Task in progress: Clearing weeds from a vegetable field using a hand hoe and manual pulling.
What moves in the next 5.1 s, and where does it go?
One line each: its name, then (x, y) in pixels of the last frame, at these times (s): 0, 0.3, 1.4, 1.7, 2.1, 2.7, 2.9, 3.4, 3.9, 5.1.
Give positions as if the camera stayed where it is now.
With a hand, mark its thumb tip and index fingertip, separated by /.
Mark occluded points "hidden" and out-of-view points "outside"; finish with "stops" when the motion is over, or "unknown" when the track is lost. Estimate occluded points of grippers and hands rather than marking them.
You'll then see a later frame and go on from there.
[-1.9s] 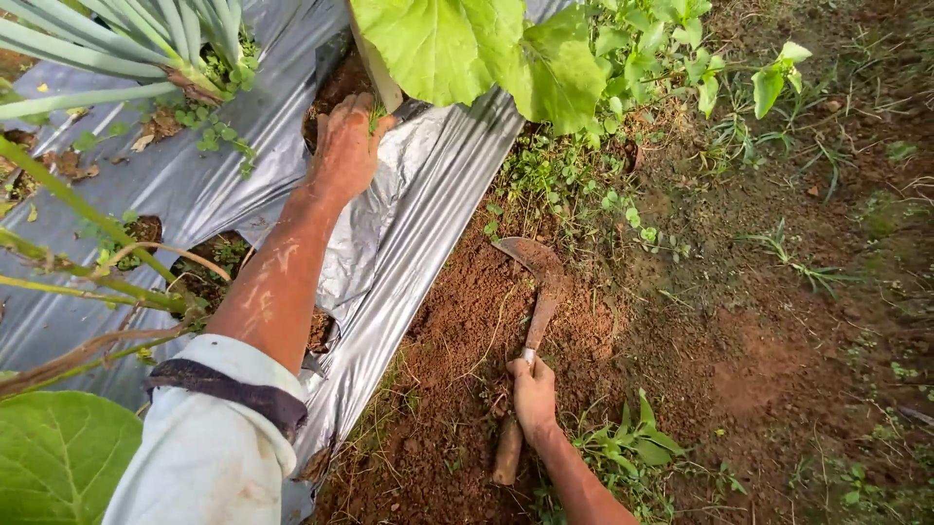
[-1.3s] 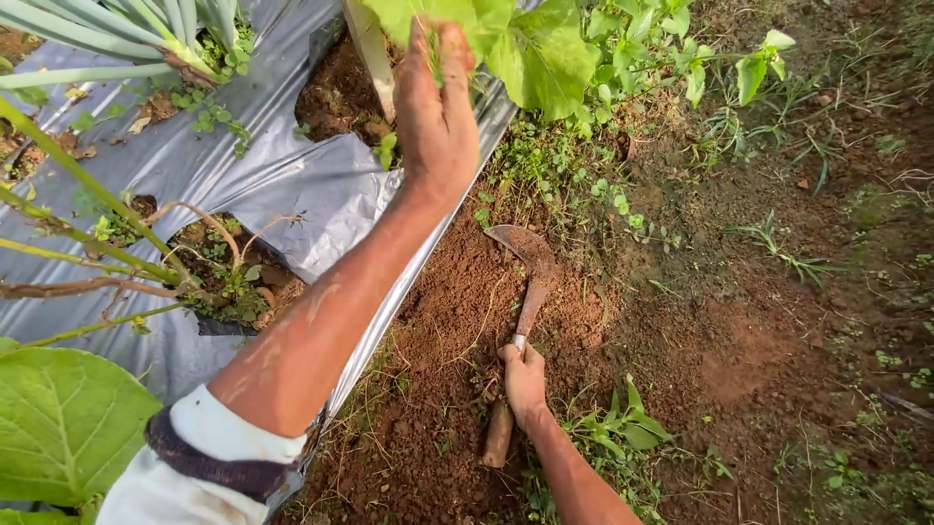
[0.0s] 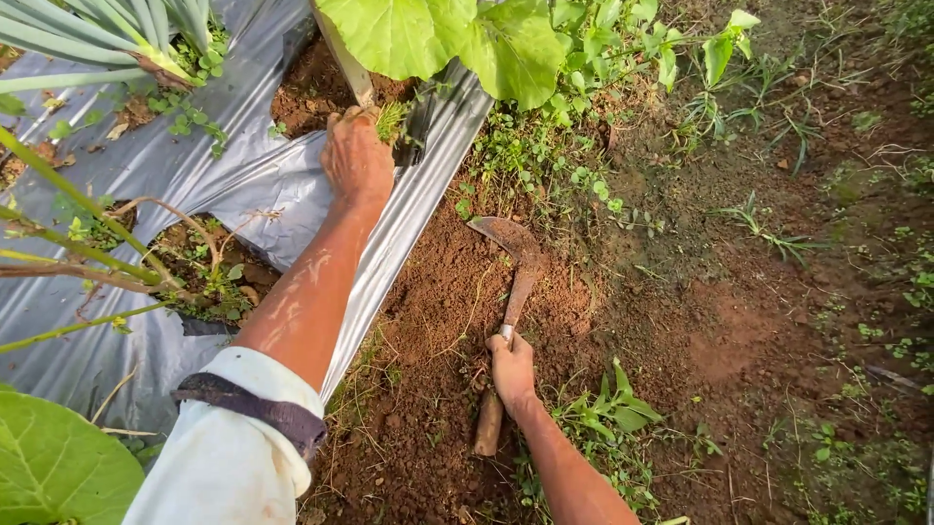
curved sickle hoe with wooden handle: (514, 306) (514, 308) (542, 318) (541, 318) (541, 317) (543, 327) (535, 345) (468, 377) stops
tuft of fine green weeds: (391, 121) (338, 106) hidden hidden (496, 330) (451, 361) stops
handful of small weeds with soil: hidden hidden hidden hidden hidden hidden hidden (82, 338) (151, 258) hidden
left hand: (377, 142)/(372, 122) (360, 121)/(332, 109) (429, 210)/(442, 175) (462, 227)/(451, 240) (496, 340)/(482, 344) (351, 325)/(334, 292) (270, 321)/(229, 289) (93, 318)/(87, 313) (175, 256)/(168, 236) (175, 294)/(159, 299)
right hand: (488, 345)/(487, 352) (492, 342)/(490, 349) (511, 345)/(508, 352) (510, 346)/(506, 352) (513, 344)/(508, 348) (515, 357)/(514, 366) (506, 376)/(501, 380) (444, 412)/(443, 418) stops

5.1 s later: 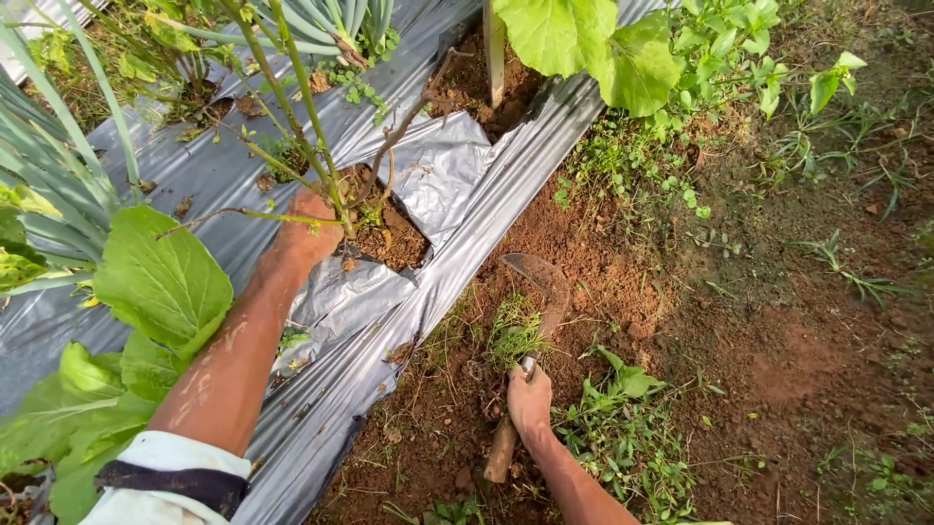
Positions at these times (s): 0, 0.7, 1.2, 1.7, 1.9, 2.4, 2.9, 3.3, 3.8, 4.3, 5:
curved sickle hoe with wooden handle: (537, 344) (536, 347) (538, 347) (538, 342) (538, 342) (536, 343) (537, 345) (582, 337) (681, 365) (731, 493) outside
handful of small weeds with soil: hidden hidden hidden hidden hidden hidden (277, 251) (282, 324) (263, 355) (537, 449) (540, 495)
left hand: (311, 229)/(302, 230) (377, 249)/(362, 232) (368, 238)/(357, 254) (321, 226)/(307, 227) (324, 229)/(324, 215) (291, 170)/(282, 165) (289, 248)/(275, 251) (267, 312)/(266, 328) (282, 341)/(270, 317) (512, 417)/(513, 386) (554, 429)/(562, 429)
right hand: (514, 371)/(512, 375) (512, 371)/(511, 375) (504, 372)/(502, 381) (515, 370)/(511, 375) (515, 368)/(511, 372) (513, 371)/(510, 376) (506, 371)/(504, 379) (558, 370)/(563, 371) (675, 410)/(685, 398) (680, 500)/(687, 510) outside

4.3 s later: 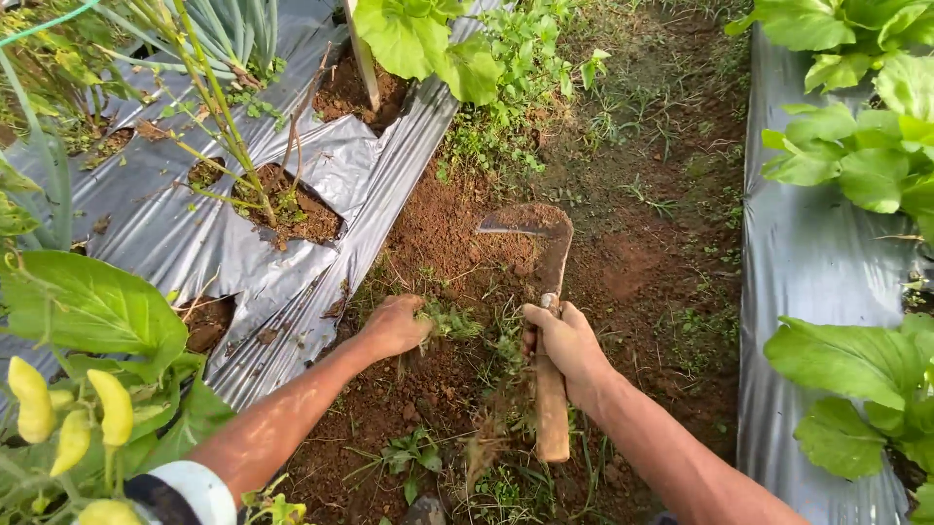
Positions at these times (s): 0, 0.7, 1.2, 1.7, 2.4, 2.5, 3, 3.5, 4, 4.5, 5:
curved sickle hoe with wooden handle: (550, 296) (539, 326) (552, 326) (570, 328) (569, 330) (568, 329) (563, 331) (561, 333) (568, 324) (580, 300) (681, 266)
handful of small weeds with soil: (442, 319) (446, 351) (450, 345) (456, 341) (448, 343) (444, 343) (447, 342) (451, 336) (444, 353) stops
left hand: (429, 329)/(427, 312) (462, 333)/(468, 331) (478, 327)/(492, 332) (478, 338)/(479, 338) (472, 323)/(480, 342) (466, 323)/(473, 344) (481, 352)/(461, 348) (480, 332)/(474, 338) (542, 413)/(541, 398) (460, 360)/(453, 351) (526, 377)/(491, 343)
right hand: (526, 311)/(531, 316) (517, 339)/(520, 343) (529, 338)/(531, 341) (545, 334)/(550, 339) (545, 335)/(549, 340) (545, 335)/(549, 341) (539, 340)/(541, 343) (537, 342)/(540, 347) (544, 334)/(547, 340) (560, 318)/(561, 312) (656, 284)/(650, 288)

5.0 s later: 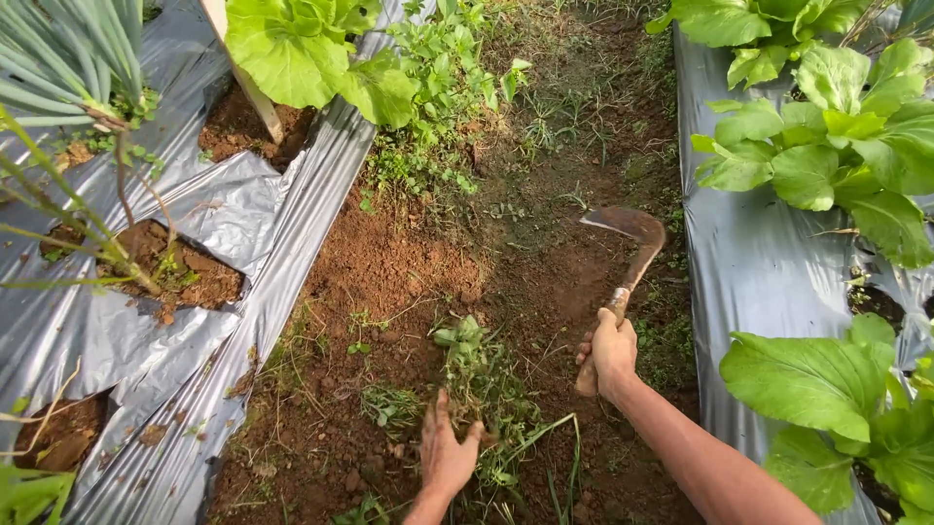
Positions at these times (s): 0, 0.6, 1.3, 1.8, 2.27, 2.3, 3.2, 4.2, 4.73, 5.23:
curved sickle hoe with wooden handle: (625, 287) (614, 233) (560, 264) (530, 244) (529, 232) (527, 229) (562, 275) (482, 251) (514, 293) (534, 370)
narrow-bladed grass tuft: (581, 201) (581, 201) (525, 209) (514, 182) (514, 182) (514, 182) (514, 182) hidden hidden hidden
left hand: (479, 421)/(438, 387) (521, 399)/(483, 371) (481, 407)/(479, 386) (482, 405)/(480, 383) (485, 402)/(483, 382) (485, 403)/(483, 382) (486, 398)/(482, 380) (490, 400)/(483, 377) (484, 410)/(480, 364) (521, 439)/(489, 367)
right hand: (602, 309)/(597, 313) (598, 247)/(594, 260) (572, 279)/(568, 286) (528, 258)/(528, 266) (523, 248)/(521, 254) (521, 253)/(519, 260) (561, 293)/(556, 300) (492, 265)/(490, 278) (521, 307)/(523, 323) (544, 385)/(542, 394)

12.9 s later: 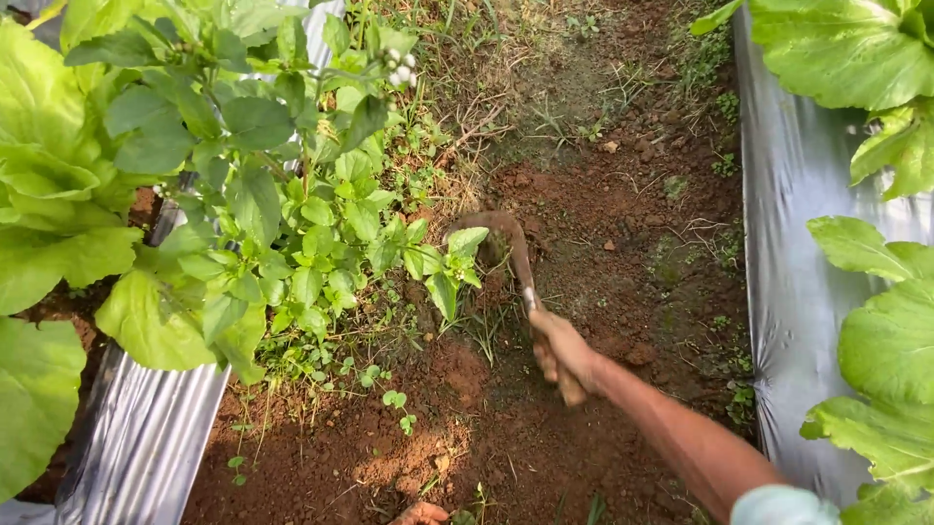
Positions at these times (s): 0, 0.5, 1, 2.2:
curved sickle hoe with wooden handle: (528, 292) (528, 301) (515, 360) (557, 370)
right hand: (533, 309)/(534, 330) (535, 323)/(532, 338) (532, 390)/(522, 386) (561, 403)/(552, 402)

